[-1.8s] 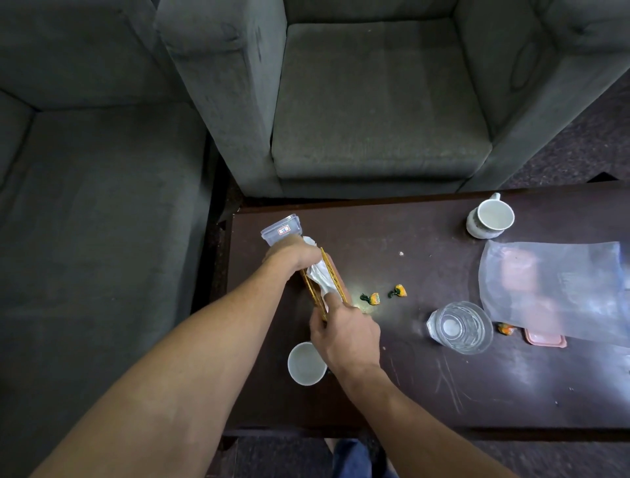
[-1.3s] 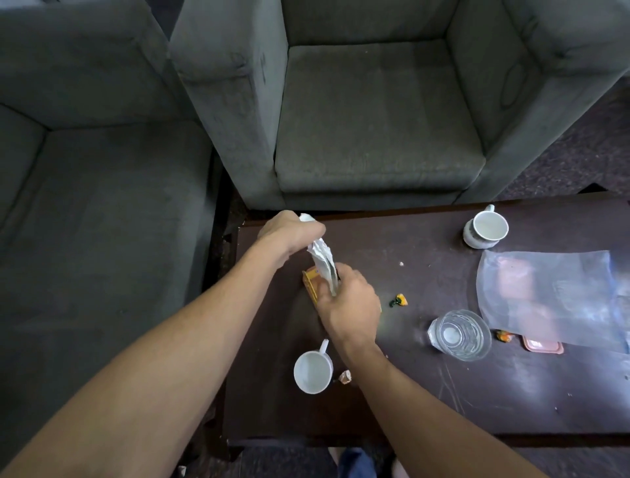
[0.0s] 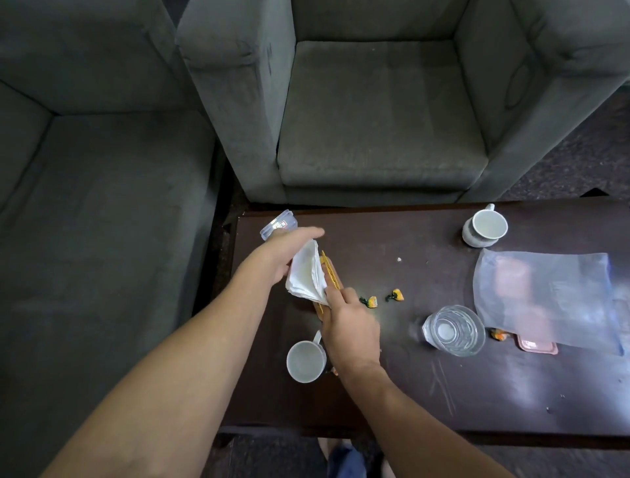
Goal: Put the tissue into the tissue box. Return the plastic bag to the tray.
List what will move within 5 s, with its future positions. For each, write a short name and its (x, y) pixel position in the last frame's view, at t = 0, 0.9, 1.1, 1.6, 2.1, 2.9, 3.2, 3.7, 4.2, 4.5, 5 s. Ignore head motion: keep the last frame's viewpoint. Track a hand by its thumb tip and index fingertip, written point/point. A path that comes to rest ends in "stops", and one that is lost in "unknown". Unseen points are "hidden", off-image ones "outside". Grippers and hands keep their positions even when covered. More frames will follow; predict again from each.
white tissues: (306, 274) (319, 279) (320, 278) (327, 281) (332, 259) (340, 241) (337, 257) (337, 257) (337, 257) (337, 257) hidden
gold wire tissue holder: (329, 279) (329, 284) (329, 281) (339, 278) (345, 260) (348, 256) (348, 256) (348, 256) (348, 256) (348, 256) hidden
clear zip bag with blue seal: (546, 299) (546, 299) (546, 299) (546, 299) (546, 299) (546, 299) (546, 299) (546, 299) (546, 299) (581, 287) outside
left hand: (326, 232)/(311, 243) (313, 250)/(295, 260) (313, 254)/(307, 271) (324, 261)/(328, 267) (349, 263)/(330, 260) (351, 254)/(347, 248) (364, 316)/(363, 310) (449, 276)/(448, 270) (550, 278)/(548, 273) (607, 263)/(610, 258) unknown
right hand: (330, 311)/(328, 294) (337, 312)/(337, 307) (331, 304)/(333, 295) (346, 301)/(350, 288) (350, 299)/(349, 283) (416, 288)/(406, 277) (388, 341)/(382, 336) (573, 300)/(560, 301) (596, 333)/(601, 347) outside unknown

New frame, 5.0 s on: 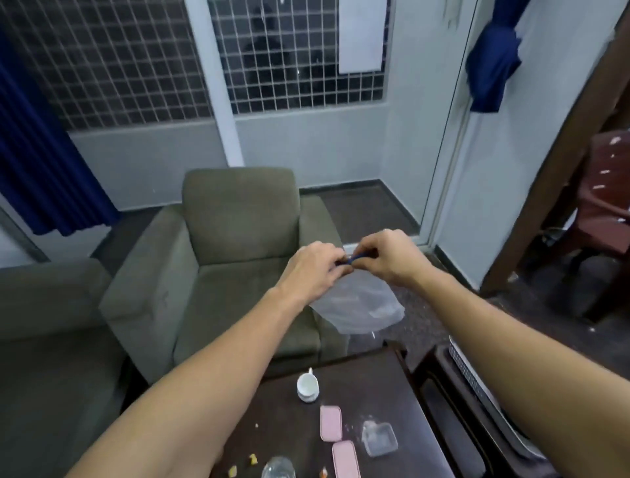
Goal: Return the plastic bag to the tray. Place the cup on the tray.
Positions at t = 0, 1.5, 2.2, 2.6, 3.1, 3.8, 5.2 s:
clear zip bag with blue seal: (358, 298) (445, 223) (491, 323) (493, 320) (484, 323) (483, 325) (472, 345)
left hand: (352, 265)/(344, 262) (409, 208)/(411, 209) (472, 316)/(474, 319) (472, 319)/(473, 319) (465, 320)/(465, 320) (464, 326)/(460, 322) (247, 345)/(241, 338)
right hand: (353, 263)/(355, 261) (480, 204)/(480, 210) (513, 315)/(512, 316) (505, 347)/(515, 351) (478, 344)/(475, 349) (482, 343)/(485, 345) (293, 346)/(286, 341)

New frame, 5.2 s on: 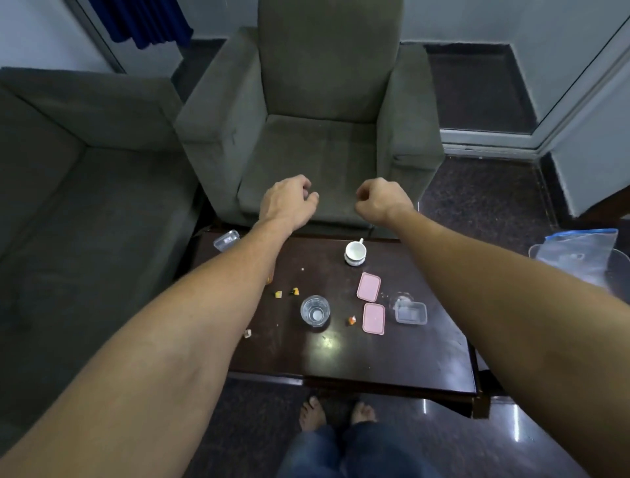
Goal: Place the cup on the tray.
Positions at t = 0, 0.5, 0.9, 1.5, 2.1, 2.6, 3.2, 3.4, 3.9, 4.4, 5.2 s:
white patterned cup: (355, 253) (355, 253) (355, 253) (355, 253) (355, 253) (351, 254) (340, 256) (348, 255) (421, 220) outside (626, 274)
white mug: hidden (226, 323) (226, 323) (226, 323) (226, 323) (229, 322) (232, 320) (240, 293) (364, 207) (563, 240) (592, 274)
left hand: (315, 190)/(309, 183) (346, 266)/(343, 261) (357, 313)/(357, 310) (350, 325)/(353, 311) (334, 265)/(330, 258) (240, 297)/(222, 296) (241, 325)/(222, 314) (248, 300)/(233, 287) (369, 217)/(361, 195) (557, 254)/(565, 224) (588, 285)/(591, 261)
right hand: (363, 205)/(355, 198) (370, 270)/(367, 267) (373, 317)/(368, 310) (373, 302)/(370, 297) (352, 259)/(361, 248) (343, 256)/(362, 249) (331, 260)/(349, 251) (339, 258)/(357, 250) (410, 221)/(434, 214) (620, 238)/outside (616, 275)/outside

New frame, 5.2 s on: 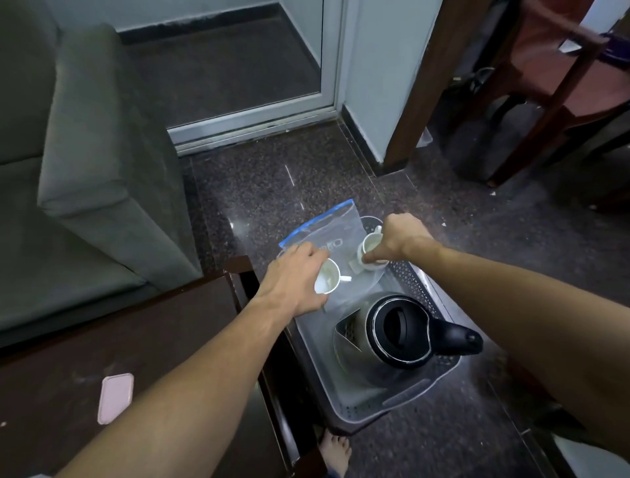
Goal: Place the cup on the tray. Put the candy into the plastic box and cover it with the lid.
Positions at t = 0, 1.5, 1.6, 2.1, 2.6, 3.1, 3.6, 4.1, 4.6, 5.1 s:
white patterned cup: (372, 250) (368, 249) (368, 249) (369, 243) (364, 243) (364, 244) (354, 248) stops
white mug: (326, 277) (357, 274) (359, 281) (363, 283) (366, 283) (373, 282) (372, 275) stops
left hand: (327, 294)/(326, 257) (370, 292)/(360, 257) (377, 264)/(358, 249) (374, 257)/(357, 242) (371, 254)/(355, 229) (374, 257)/(355, 227) (237, 212)/(228, 207) outside (7, 466)/(24, 442) (11, 448)/(20, 433)
right hand: (361, 258)/(387, 243) (378, 279)/(380, 279) (382, 279)/(384, 279) (384, 280)/(384, 280) (392, 283)/(394, 283) (393, 287)/(398, 282) (252, 211)/(255, 223) outside (45, 476)/(63, 455) (89, 464)/(89, 452)

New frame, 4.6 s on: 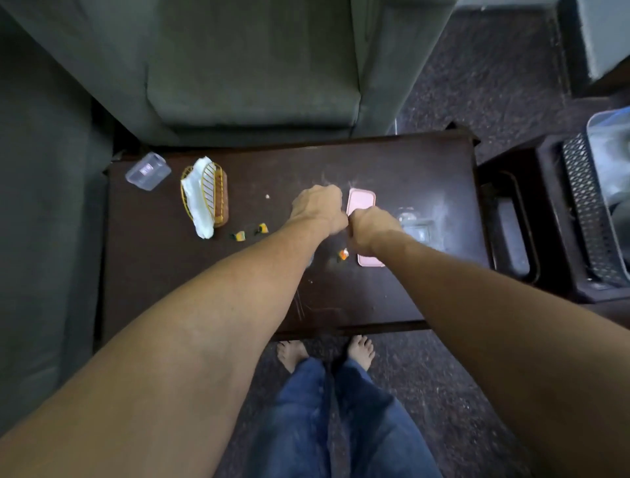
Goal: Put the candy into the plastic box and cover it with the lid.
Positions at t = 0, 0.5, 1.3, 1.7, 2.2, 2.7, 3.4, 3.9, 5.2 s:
yellow candy with green twist: (262, 229) (255, 228) (243, 228) (296, 228) (364, 228) (437, 228) hidden hidden hidden
pink plastic lid: (370, 258) (370, 258) (370, 258) (370, 258) (370, 258) (370, 258) (370, 258) (372, 256) (425, 220)
left hand: (340, 215)/(338, 206) (304, 212)/(300, 205) (239, 237)/(240, 224) (247, 231)/(241, 222) (331, 193)/(338, 186) (424, 228)/(424, 223) (391, 202)/(402, 202) (386, 202)/(394, 201) (418, 230)/(419, 204)
right hand: (353, 236)/(356, 229) (346, 248)/(339, 242) (261, 227)/(259, 223) (259, 226)/(255, 213) (352, 195)/(362, 187) (426, 234)/(435, 234) (385, 258)/(382, 237) (379, 260)/(376, 231) (425, 240)/(436, 213)

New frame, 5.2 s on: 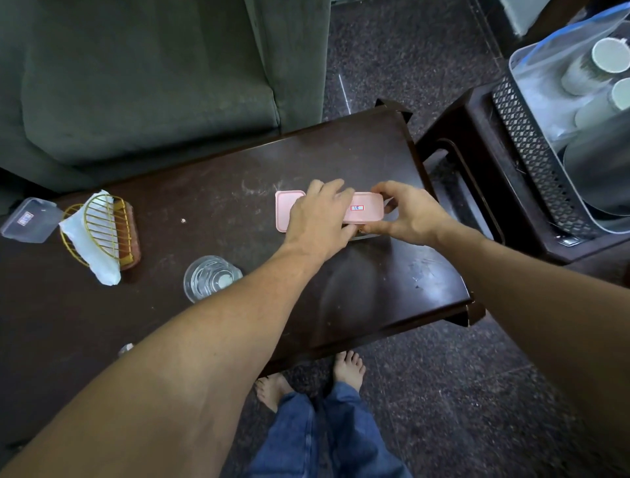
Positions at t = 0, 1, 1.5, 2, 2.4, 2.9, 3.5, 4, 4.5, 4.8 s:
small clear plastic box: (364, 231) (360, 231) (357, 230) hidden hidden hidden hidden (284, 254) stops
small clear plastic box with label: (31, 220) (31, 220) (31, 220) (31, 220) (31, 220) (33, 218) (54, 228) (86, 294) (114, 304) (107, 308)
pink plastic lid: (359, 208) (358, 225) (358, 226) (382, 207) stops
left hand: (352, 221)/(348, 191) (347, 239)/(337, 217) (349, 243)/(340, 210) (245, 209)/(245, 199) (70, 223)/(81, 213) outside (4, 252)/(2, 242) (40, 334)/(43, 328) (75, 346)/(67, 324) (52, 346)/(44, 330)
right hand: (363, 231)/(371, 197) (371, 246)/(372, 213) (376, 245)/(372, 207) (258, 201)/(266, 185) (78, 224)/(89, 222) outside (33, 238)/(27, 221) (55, 335)/(54, 322) (112, 348)/(120, 330) (87, 337)/(98, 327)

